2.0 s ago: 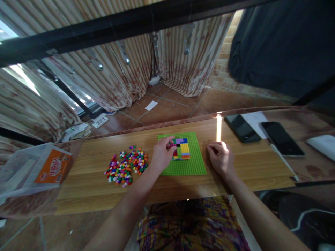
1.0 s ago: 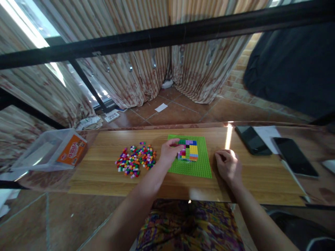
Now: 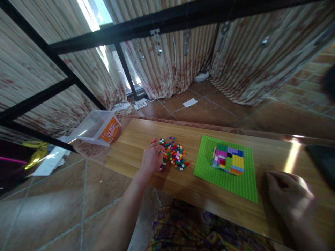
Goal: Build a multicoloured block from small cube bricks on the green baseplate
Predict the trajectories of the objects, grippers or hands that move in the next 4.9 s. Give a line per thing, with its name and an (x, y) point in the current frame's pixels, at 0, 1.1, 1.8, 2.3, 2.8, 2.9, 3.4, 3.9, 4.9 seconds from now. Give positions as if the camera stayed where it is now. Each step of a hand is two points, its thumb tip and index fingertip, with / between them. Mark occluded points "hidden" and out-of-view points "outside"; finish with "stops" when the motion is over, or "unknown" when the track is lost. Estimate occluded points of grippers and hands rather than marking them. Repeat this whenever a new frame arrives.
small pink cube brick: hidden hidden hidden hidden (169, 144) (168, 144) (170, 146) (173, 146) (194, 150)
left hand: (161, 152)/(165, 152) (170, 152)/(174, 153) (164, 141)/(168, 139) (169, 140)/(173, 142) (168, 144)/(171, 144) (168, 145)/(172, 146) (169, 146)/(173, 148) (172, 146)/(174, 147) (192, 151)/(195, 150)

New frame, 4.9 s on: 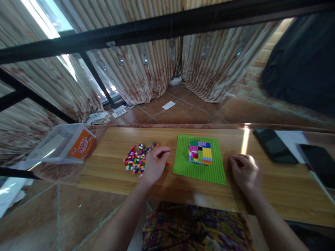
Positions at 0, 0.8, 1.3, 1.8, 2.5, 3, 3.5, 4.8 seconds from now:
small pink cube brick: (170, 151) (195, 150) (197, 159) (197, 164) (193, 151) (192, 152) (193, 152) hidden
left hand: (168, 152)/(171, 151) (193, 152)/(199, 150) (198, 162)/(196, 160) (199, 165)/(198, 162) (192, 162)/(191, 153) (192, 164)/(191, 153) (192, 167)/(191, 154) (141, 178)/(144, 177)
right hand: (232, 159)/(231, 160) (232, 158)/(230, 159) (225, 163)/(222, 160) (201, 167)/(197, 164) (194, 149)/(193, 151) (195, 154)/(191, 153) (202, 154)/(199, 149) (165, 182)/(161, 179)

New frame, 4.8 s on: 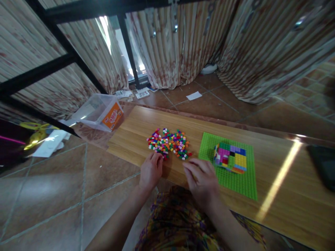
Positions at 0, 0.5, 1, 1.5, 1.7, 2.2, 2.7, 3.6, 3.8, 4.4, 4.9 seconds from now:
small pink cube brick: hidden hidden hidden hidden (164, 155) (161, 155) (227, 155) (225, 154) (224, 154) (227, 153) hidden
left hand: (162, 159)/(164, 158) (159, 158)/(162, 157) (158, 158)/(161, 154) (158, 159)/(161, 154) (159, 159)/(161, 154) (158, 159)/(161, 154) (159, 157)/(160, 154) (160, 158)/(160, 154) (159, 158)/(160, 154) (160, 158)/(161, 154) (168, 161)/(172, 155)
right hand: (188, 169)/(184, 165) (171, 157)/(170, 157) (164, 157)/(165, 156) (168, 159)/(168, 160) (166, 158)/(165, 156) (163, 156)/(164, 157) (230, 156)/(227, 157) (228, 155)/(224, 154) (228, 156)/(223, 156) (237, 157)/(234, 152) (222, 168)/(222, 163)

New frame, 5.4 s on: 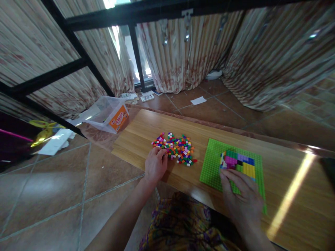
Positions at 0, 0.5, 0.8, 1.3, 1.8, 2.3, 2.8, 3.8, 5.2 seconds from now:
small pink cube brick: hidden hidden hidden (185, 159) (226, 182) (240, 163) (237, 161) stops
left hand: (166, 154)/(167, 152) (167, 154)/(169, 153) (166, 153)/(168, 152) (182, 159)/(183, 158) (221, 185)/(224, 184) (216, 176)/(221, 171) (213, 177)/(218, 174) (213, 178)/(219, 175) (157, 157)/(159, 153)
right hand: (222, 175)/(221, 172) (220, 176)/(219, 172) (221, 177)/(218, 173) (215, 177)/(211, 173) (225, 183)/(220, 182) (242, 167)/(238, 166) (237, 162)/(235, 161) (238, 160)/(236, 162) (238, 182)/(235, 176)

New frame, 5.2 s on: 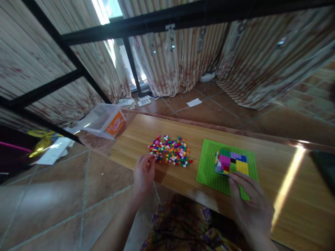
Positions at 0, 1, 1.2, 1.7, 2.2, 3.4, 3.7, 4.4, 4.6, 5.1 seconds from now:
small pink cube brick: (159, 138) (159, 135) (160, 133) (222, 160) (223, 159) (222, 162) (221, 162) (220, 161) (219, 162) (222, 161)
left hand: (154, 160)/(156, 156) (158, 136)/(160, 137) (160, 136)/(162, 138) (217, 160)/(221, 163) (218, 160)/(223, 154) (217, 164)/(221, 154) (217, 164)/(220, 155) (216, 165)/(220, 155) (216, 165)/(220, 154) (177, 156)/(178, 148)
right hand: (231, 180)/(229, 174) (213, 186)/(212, 180) (215, 184)/(212, 179) (230, 189)/(225, 183) (241, 194)/(236, 188) (225, 170)/(223, 162) (224, 170)/(221, 161) (224, 170)/(220, 160) (224, 170)/(220, 160) (246, 181)/(243, 173)

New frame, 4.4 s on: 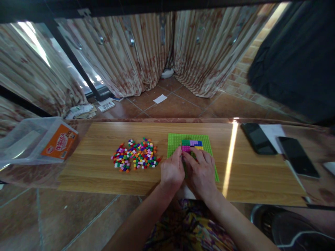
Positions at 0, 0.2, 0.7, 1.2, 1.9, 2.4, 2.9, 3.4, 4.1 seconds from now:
small pink cube brick: hidden hidden hidden hidden hidden (124, 151) (139, 149) (185, 179) (186, 153)
left hand: (180, 158)/(182, 148) (180, 158)/(182, 147) (143, 161)/(143, 153) (118, 153)/(122, 149) (121, 152)/(126, 150) (120, 152)/(125, 152) (138, 154)/(141, 153) (185, 181)/(184, 178) (175, 173)/(178, 172)
right hand: (187, 161)/(182, 153) (187, 161)/(182, 153) (203, 166)/(200, 160) (208, 170)/(207, 165) (204, 171)/(202, 166) (203, 172)/(201, 167) (200, 173)/(197, 167) (187, 181)/(185, 180) (187, 154)/(185, 154)

